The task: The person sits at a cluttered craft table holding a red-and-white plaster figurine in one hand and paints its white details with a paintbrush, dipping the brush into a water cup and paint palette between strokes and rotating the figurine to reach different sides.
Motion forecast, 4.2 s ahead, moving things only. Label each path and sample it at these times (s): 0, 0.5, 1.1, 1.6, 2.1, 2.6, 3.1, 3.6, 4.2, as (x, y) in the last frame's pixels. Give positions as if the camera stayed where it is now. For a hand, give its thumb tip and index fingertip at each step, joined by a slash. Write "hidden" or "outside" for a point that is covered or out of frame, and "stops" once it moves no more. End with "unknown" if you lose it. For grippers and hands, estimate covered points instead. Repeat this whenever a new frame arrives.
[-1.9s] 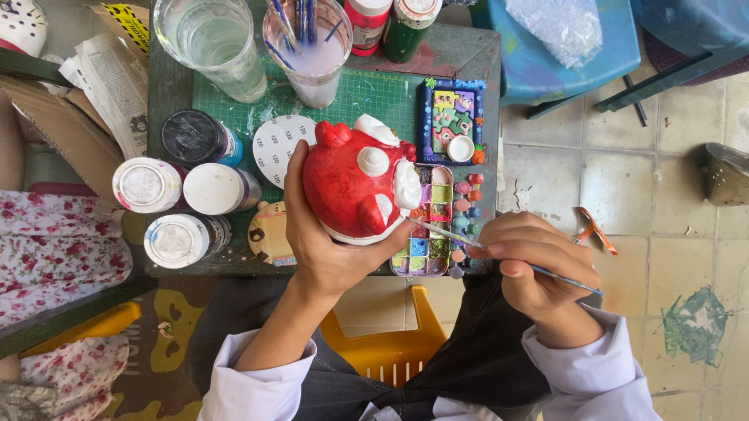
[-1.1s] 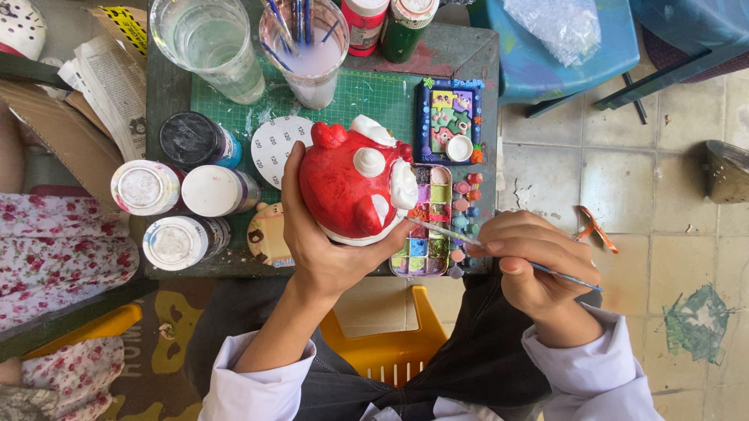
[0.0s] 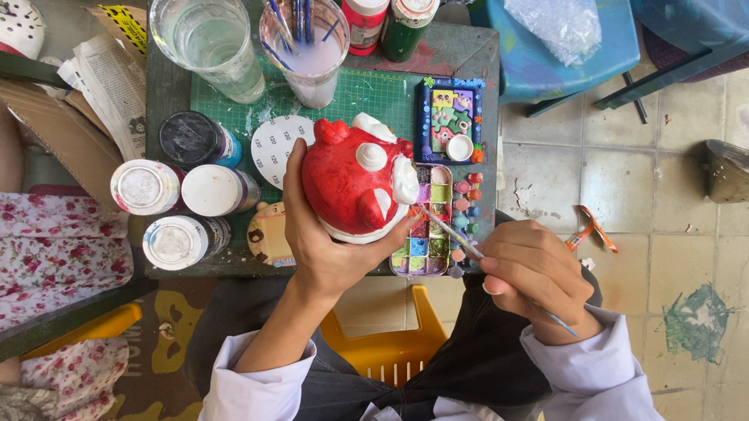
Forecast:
red-and-white plaster figurine: (358, 180) (362, 175) (376, 149) (400, 130) (416, 89) (439, 64) (471, 53) (483, 93) (486, 92)
thin blue-handled paintbrush: (496, 269) (491, 265) (508, 234) (546, 207) (553, 165) (577, 136) (604, 139) (624, 151) (615, 153)
left hand: (409, 220)/(295, 146) (411, 213)/(300, 144) (419, 191)/(313, 119) (443, 167)/(342, 90) (455, 134)/(361, 49) (476, 111)/(389, 21) (503, 100)/(425, 14) (516, 133)/(442, 60) (514, 133)/(445, 58)
right hand: (475, 274)/(485, 252) (473, 264)/(483, 248) (489, 237)/(497, 224) (524, 202)/(532, 187) (534, 169)/(541, 156) (559, 141)/(563, 127) (602, 147)/(594, 137) (622, 150)/(605, 143) (608, 147)/(597, 144)

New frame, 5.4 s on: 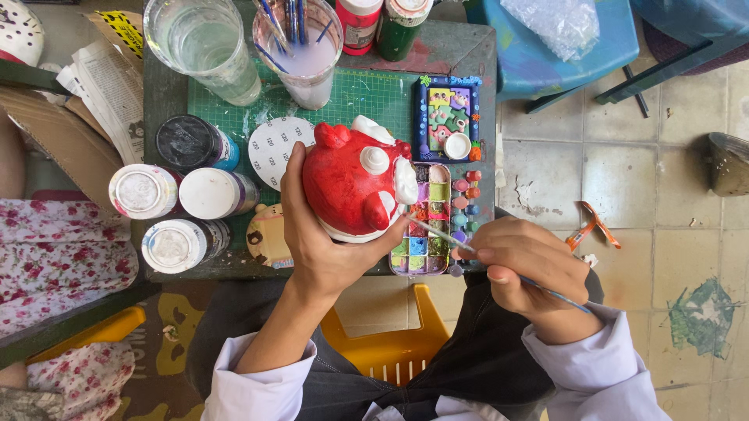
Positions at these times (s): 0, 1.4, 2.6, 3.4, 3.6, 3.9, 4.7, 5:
red-and-white plaster figurine: (358, 182) (403, 193) (375, 97) (347, 120) (337, 125) (331, 136) (220, 109) (219, 110)
thin blue-handled paintbrush: (499, 264) (503, 258) (512, 166) (464, 207) (466, 190) (446, 221) (381, 176) (359, 177)
left hand: (404, 217)/(296, 152) (426, 241)/(391, 138) (415, 152)/(340, 41) (389, 170)/(321, 59) (380, 178)/(312, 71) (372, 184)/(311, 82) (228, 161)/(211, 83) (232, 160)/(204, 82)
right hand: (490, 266)/(484, 245) (504, 275)/(498, 249) (495, 167)/(496, 151) (445, 212)/(451, 193) (455, 189)/(460, 175) (433, 227)/(439, 207) (358, 173)/(363, 163) (342, 180)/(337, 160)

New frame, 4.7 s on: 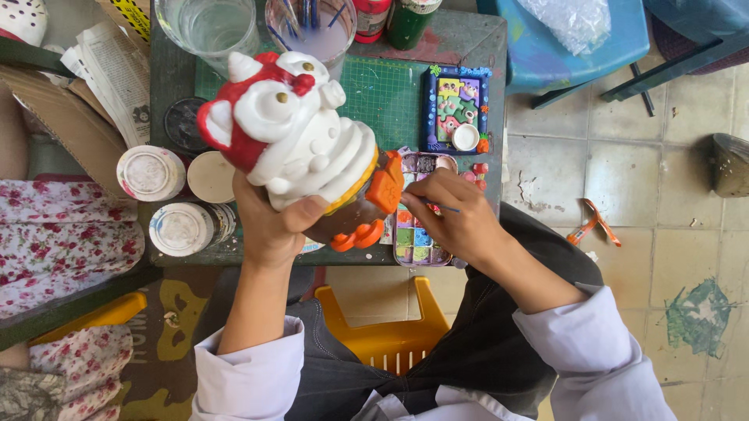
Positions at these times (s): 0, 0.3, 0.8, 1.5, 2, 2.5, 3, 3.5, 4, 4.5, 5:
red-and-white plaster figurine: (307, 150) (306, 150) (307, 155) (375, 186) (402, 209) (399, 211) (395, 212) (392, 209) (395, 204) (387, 204) (288, 161)
thin blue-handled paintbrush: (431, 203) (407, 202) (414, 196) (567, 181) (514, 253) (497, 266) (498, 256) (480, 275) (473, 278) (484, 278) (419, 220)
left hand: (317, 200)/(294, 123) (319, 198)/(288, 122) (322, 203)/(287, 124) (379, 222)/(364, 140) (408, 243)/(394, 148) (405, 246)/(388, 149) (403, 248)/(386, 151) (398, 246)/(387, 166) (414, 247)/(384, 146) (410, 246)/(375, 150) (304, 203)/(276, 137)
right hand: (409, 200)/(415, 191) (390, 203)/(389, 186) (395, 195)/(399, 185) (616, 160)/(569, 184) (519, 263)/(511, 244) (492, 268)/(492, 248) (490, 255)/(490, 241) (461, 278)/(465, 256) (456, 282)/(463, 260) (483, 278)/(486, 263) (393, 217)/(403, 213)

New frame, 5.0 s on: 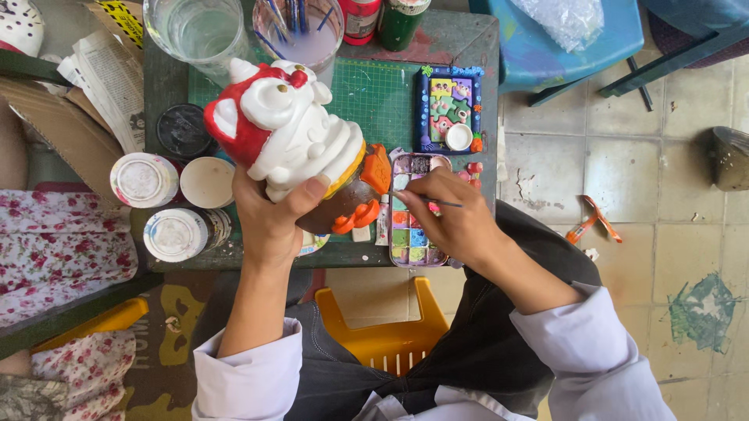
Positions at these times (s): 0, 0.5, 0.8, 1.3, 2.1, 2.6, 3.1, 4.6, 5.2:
red-and-white plaster figurine: (301, 145) (296, 145) (289, 146) (367, 181) (384, 192) stops
thin blue-handled paintbrush: (431, 200) (394, 200) (432, 181) (522, 246) (496, 248) (486, 245) (479, 265) (475, 263) (470, 265)
left hand: (319, 184)/(288, 122) (318, 183)/(287, 120) (309, 186)/(279, 120) (380, 230)/(359, 151) (389, 243)/(374, 162) (388, 242)/(372, 162) (391, 243)/(373, 162) stops
right hand: (405, 199)/(414, 194) (382, 203)/(377, 184) (411, 178)/(413, 179) (557, 279)/(531, 240) (496, 263)/(488, 228) (480, 252)/(471, 227) (474, 285)/(464, 252) (456, 281)/(456, 246) (454, 285)/(449, 250)

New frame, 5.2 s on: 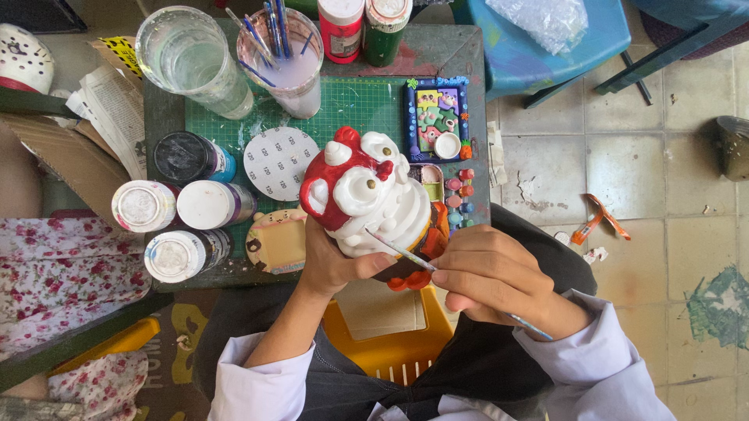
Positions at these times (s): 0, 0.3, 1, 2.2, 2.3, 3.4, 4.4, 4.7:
red-and-white plaster figurine: (379, 209) (380, 211) (383, 212) (389, 215) (388, 215) (329, 175) (304, 211) (301, 240)
thin blue-handled paintbrush: (459, 284) (476, 265) (491, 227) (495, 268) (500, 256) (513, 161) (400, 203) (387, 199)
left hand: (387, 258)/(367, 183) (385, 261)/(365, 181) (390, 261)/(368, 181) (402, 259)/(369, 179) (404, 260)/(370, 178) (311, 208)/(341, 156) (273, 235)/(293, 186) (265, 267)/(289, 210)
right hand: (444, 305)/(437, 270) (466, 265)/(454, 247) (515, 231)/(478, 220) (479, 283)/(470, 245) (497, 270)/(481, 234) (495, 149)/(478, 148) (379, 207)/(382, 199) (367, 200)/(374, 195)

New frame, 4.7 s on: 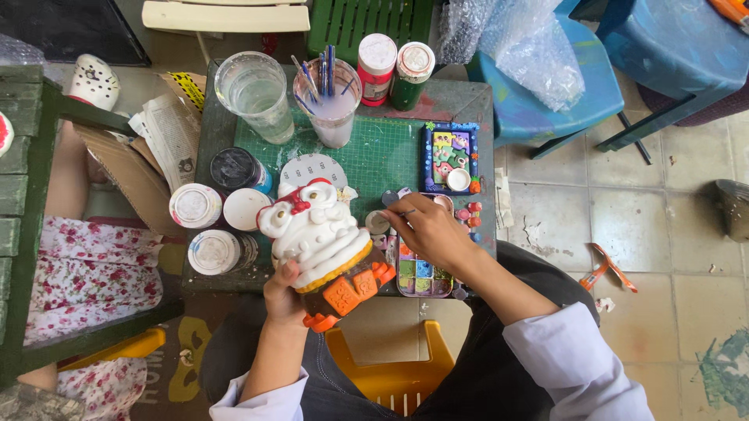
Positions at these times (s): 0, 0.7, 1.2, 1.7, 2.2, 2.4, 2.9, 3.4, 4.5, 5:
red-and-white plaster figurine: (323, 248) (322, 271) (336, 263) (402, 254) (394, 264) (396, 272) (387, 249) stops
thin blue-handled paintbrush: (404, 219) (467, 194) (493, 191) (543, 199) (504, 226) (509, 229) (472, 294) (466, 289) (469, 285) (475, 283)
left hand: (290, 267)/(314, 221) (286, 289)/(317, 239) (302, 282)/(330, 227) (382, 275)/(405, 227) (376, 279)/(397, 239) (382, 290)/(398, 242) (383, 270)/(379, 224) (384, 275)/(379, 228) stops
right hand: (386, 217)/(392, 214) (444, 186)/(433, 199) (512, 176)/(490, 188) (589, 196)/(564, 201) (528, 218)/(512, 223) (523, 227)/(510, 225) (459, 294)/(456, 279) (451, 289)/(448, 273) (454, 285)/(451, 271) (462, 282)/(457, 269)

